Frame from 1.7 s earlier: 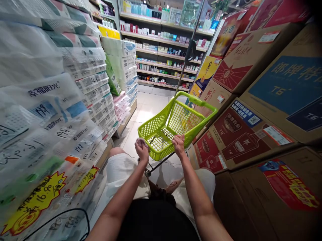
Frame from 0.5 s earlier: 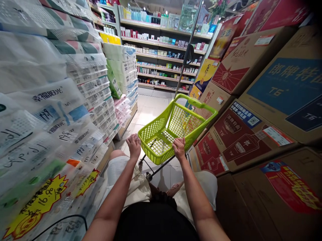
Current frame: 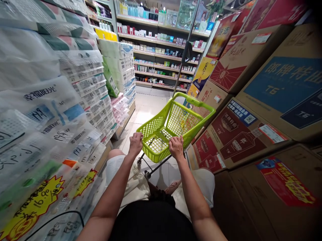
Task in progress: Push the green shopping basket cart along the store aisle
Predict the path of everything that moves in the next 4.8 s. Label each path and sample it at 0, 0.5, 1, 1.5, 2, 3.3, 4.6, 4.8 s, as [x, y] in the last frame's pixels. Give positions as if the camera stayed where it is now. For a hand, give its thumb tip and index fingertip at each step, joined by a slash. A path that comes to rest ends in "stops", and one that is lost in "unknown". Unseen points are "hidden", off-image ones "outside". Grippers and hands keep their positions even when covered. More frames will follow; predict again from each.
pinkish cleaning cloth: [138, 137] [145, 143] [148, 150] [150, 148] [143, 142] [155, 142] [145, 145] [148, 145]
left hand: [142, 140]/[145, 138] [146, 146]/[150, 145] [149, 153]/[153, 147] [152, 153]/[156, 148] [147, 146]/[149, 142] [156, 148]/[161, 143] [145, 150]/[153, 145] [145, 147]/[153, 142]
right hand: [170, 141]/[168, 143] [168, 141]/[166, 141] [167, 140]/[165, 141] [178, 135]/[175, 138] [168, 133]/[170, 137] [182, 131]/[179, 134] [166, 142]/[160, 149] [167, 142]/[162, 149]

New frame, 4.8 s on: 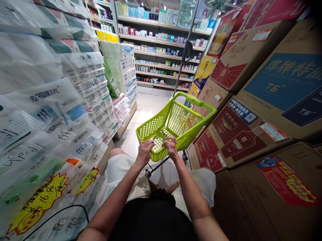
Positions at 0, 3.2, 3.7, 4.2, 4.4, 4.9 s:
green shopping basket cart: [171, 129] [169, 126] [170, 124] [169, 124] [167, 124] [164, 125]
right hand: [166, 140]/[161, 147] [172, 142]/[175, 152] [159, 148]/[162, 153] [172, 146]/[174, 153] [173, 146]/[175, 153] [171, 148]/[168, 153]

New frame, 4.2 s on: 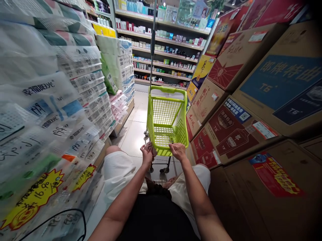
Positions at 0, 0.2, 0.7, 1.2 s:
pinkish cleaning cloth: [147, 142] [149, 142] [150, 140] [159, 151]

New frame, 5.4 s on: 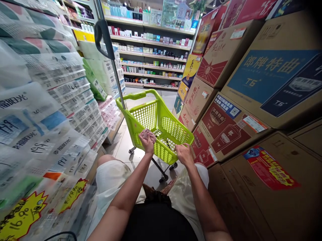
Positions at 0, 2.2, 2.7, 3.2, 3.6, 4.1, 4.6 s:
pinkish cleaning cloth: [147, 135] [144, 142] [128, 139] [136, 134] [143, 131] [125, 119] [147, 132]
left hand: [147, 134]/[143, 134] [147, 143]/[146, 140] [129, 135]/[127, 135] unknown
right hand: [175, 146]/[173, 153] [169, 148]/[171, 151] [169, 148]/[171, 151] [169, 148]/[171, 151] [167, 147]/[170, 149] [158, 145]/[160, 141] [166, 149]/[168, 145]

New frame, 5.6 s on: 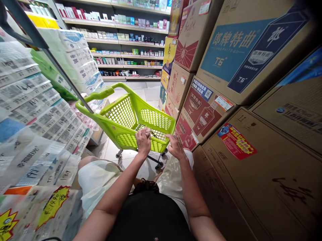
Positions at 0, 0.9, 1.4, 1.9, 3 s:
pinkish cleaning cloth: [145, 133] [140, 133] [122, 125] [105, 114] [111, 121]
left hand: [152, 139]/[155, 133] [137, 133]/[142, 128] [120, 127]/[126, 122] [111, 121]/[117, 116] [116, 126]/[119, 124]
right hand: [171, 146]/[164, 136] [157, 144]/[150, 136] [147, 139]/[140, 133] [145, 135]/[143, 135] [143, 127]/[145, 129]

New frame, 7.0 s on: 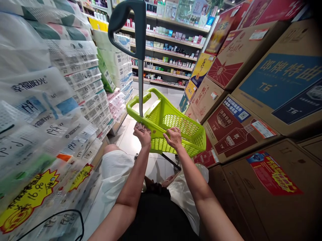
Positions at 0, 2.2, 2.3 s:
pinkish cleaning cloth: [141, 128] [140, 123] [136, 122]
left hand: [145, 129]/[138, 126] [143, 127]/[136, 122] [138, 127]/[134, 119]

